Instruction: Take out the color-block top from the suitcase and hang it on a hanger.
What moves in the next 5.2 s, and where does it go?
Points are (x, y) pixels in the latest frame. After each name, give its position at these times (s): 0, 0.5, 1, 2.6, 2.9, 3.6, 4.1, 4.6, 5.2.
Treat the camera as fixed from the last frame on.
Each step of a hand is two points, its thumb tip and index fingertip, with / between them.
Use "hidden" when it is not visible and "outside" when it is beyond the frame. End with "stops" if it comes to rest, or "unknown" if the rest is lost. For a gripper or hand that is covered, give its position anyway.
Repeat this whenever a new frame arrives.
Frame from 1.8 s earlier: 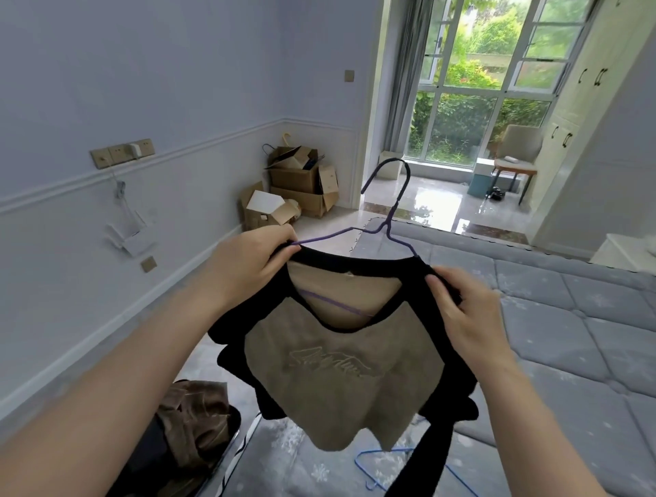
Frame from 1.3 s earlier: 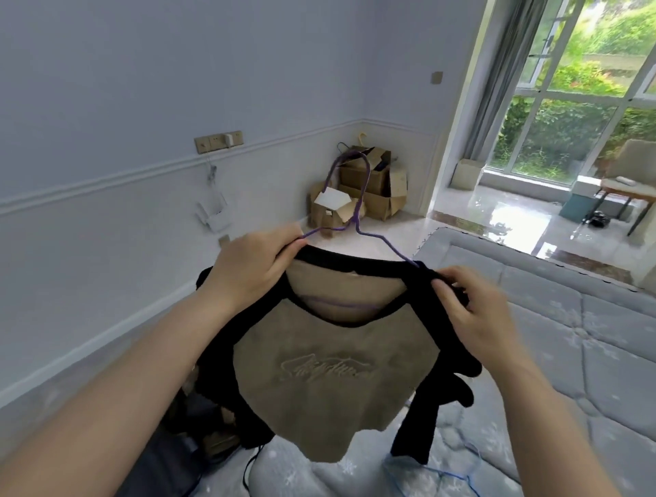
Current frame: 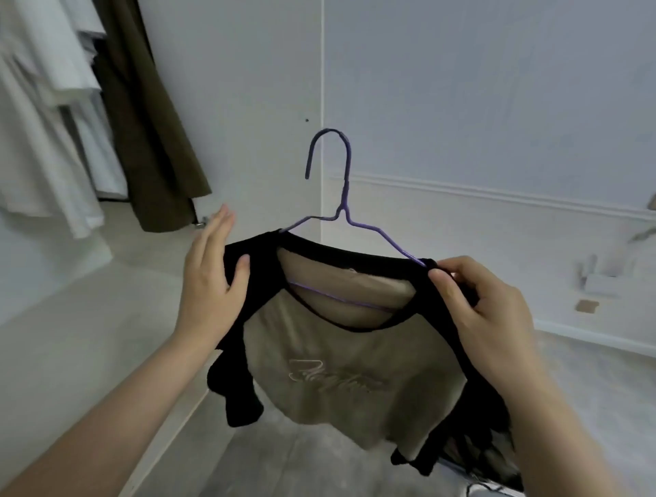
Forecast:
black and khaki color-block top: (348, 364) (163, 295) (121, 208) hidden outside outside outside outside hidden
purple wire hanger: (343, 210) (145, 133) (76, 58) hidden outside outside hidden hidden hidden
left hand: (242, 254)/(232, 213) (83, 245)/(51, 201) (105, 207)/(67, 170) outside outside outside (12, 94)/outside (126, 193)/(112, 161) (287, 270)/(298, 250)
right hand: (437, 271)/(430, 275) (233, 197)/(224, 203) (170, 128)/(158, 130) unknown

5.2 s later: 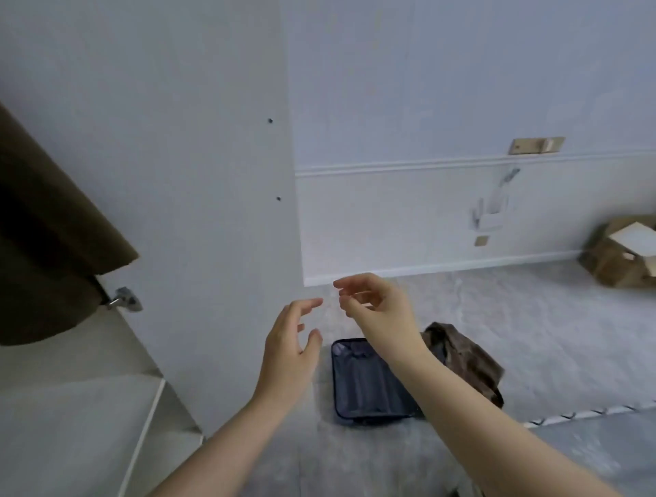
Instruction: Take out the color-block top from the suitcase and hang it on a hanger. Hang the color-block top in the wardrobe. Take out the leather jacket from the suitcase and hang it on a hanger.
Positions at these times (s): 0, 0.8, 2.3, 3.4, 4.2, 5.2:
brown leather jacket: (466, 364) (466, 364) (466, 364) (466, 364) (466, 364) (447, 313)
left hand: (313, 332)/(322, 303) (510, 320)/(525, 305) (482, 248)/(489, 241) (444, 269)/(447, 264) (426, 341)/(430, 336) (436, 317)/(433, 311)
right hand: (347, 298)/(335, 288) (560, 324)/(554, 309) (512, 257)/(512, 250) (476, 283)/(473, 281) (443, 347)/(444, 338) (460, 307)/(459, 307)

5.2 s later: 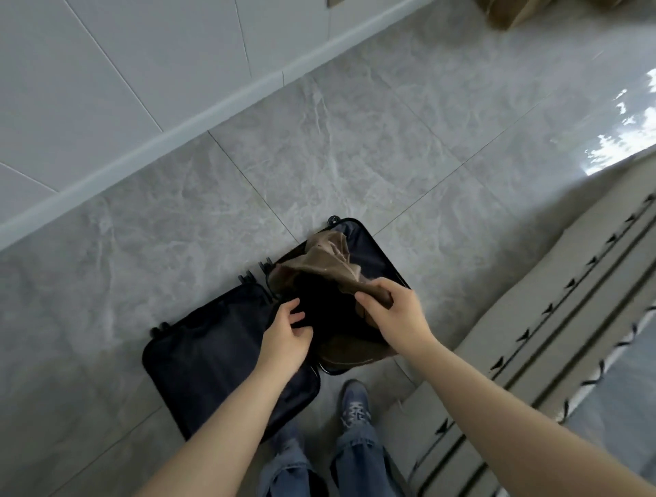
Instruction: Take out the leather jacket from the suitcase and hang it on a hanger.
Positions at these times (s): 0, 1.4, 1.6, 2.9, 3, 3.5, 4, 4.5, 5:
brown leather jacket: (330, 297) hidden hidden outside outside outside outside outside outside

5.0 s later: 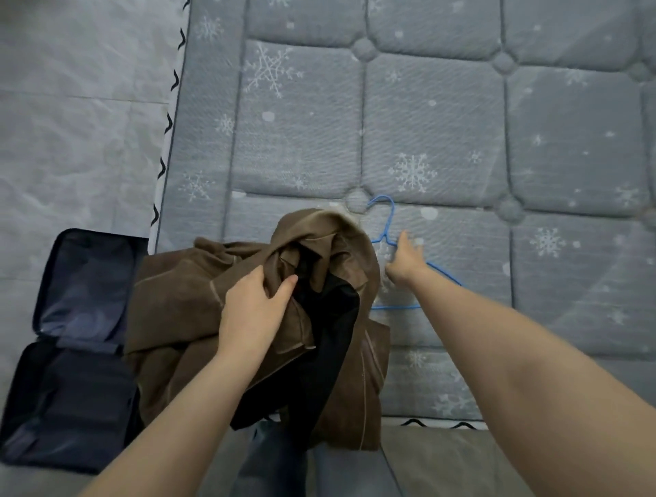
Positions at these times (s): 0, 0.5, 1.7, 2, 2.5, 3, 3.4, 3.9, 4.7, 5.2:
brown leather jacket: (282, 323) (278, 333) outside outside outside outside outside outside hidden hidden
blue wire hanger: (387, 246) (389, 256) hidden hidden outside hidden hidden hidden hidden hidden
left hand: (295, 272)/(281, 279) (260, 276)/(267, 269) outside outside unknown
right hand: (389, 266)/(408, 232) (372, 243)/(390, 265) unknown

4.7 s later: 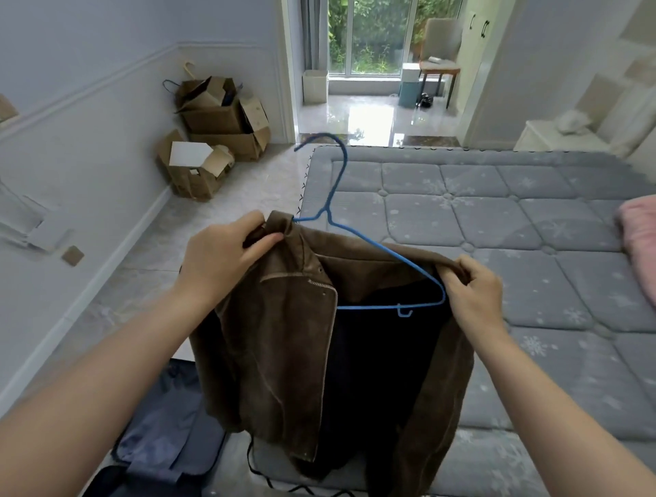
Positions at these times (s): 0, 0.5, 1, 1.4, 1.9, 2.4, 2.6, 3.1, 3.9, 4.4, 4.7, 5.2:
brown leather jacket: (333, 348) (292, 320) (301, 327) (299, 295) (298, 262) (317, 288) (323, 293) (328, 253) (322, 298) (333, 295) (317, 281) (272, 268)
blue wire hanger: (328, 223) (294, 188) (324, 209) (280, 135) (315, 108) (345, 87) (353, 90) (364, 71) (312, 126) (381, 167) (341, 132) (342, 48)
left hand: (279, 235)/(253, 240) (229, 190)/(197, 209) (279, 234)/(250, 238) (237, 177)/(229, 202) (237, 139)/(228, 142) (283, 169)/(273, 129) (279, 123)/(263, 125) (285, 110)/(271, 106) (236, 147)/(234, 125) (302, 194)/(300, 176) (253, 161)/(251, 144) (167, 161)/(150, 132)
right hand: (442, 266)/(455, 285) (410, 222)/(422, 243) (369, 161)/(354, 168) (300, 249)/(307, 226) (382, 149)/(391, 143) (425, 140)/(420, 150) (412, 144)/(417, 145) (378, 245)/(396, 225) (472, 137)/(470, 165) (410, 135)/(399, 148) (381, 185)/(392, 173) (400, 107)/(414, 115)

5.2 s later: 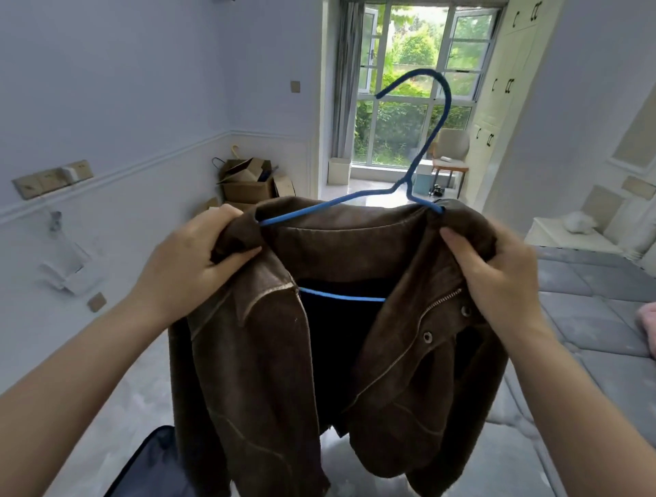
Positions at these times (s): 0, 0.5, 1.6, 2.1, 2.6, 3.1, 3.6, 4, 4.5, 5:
brown leather jacket: (333, 343) (370, 369) hidden hidden hidden hidden hidden hidden hidden hidden
blue wire hanger: (406, 187) (387, 204) hidden hidden hidden hidden hidden hidden hidden hidden
left hand: (265, 250)/(257, 228) (246, 262)/(255, 270) unknown
right hand: (446, 228)/(453, 230) (430, 244)/(424, 237) outside unknown

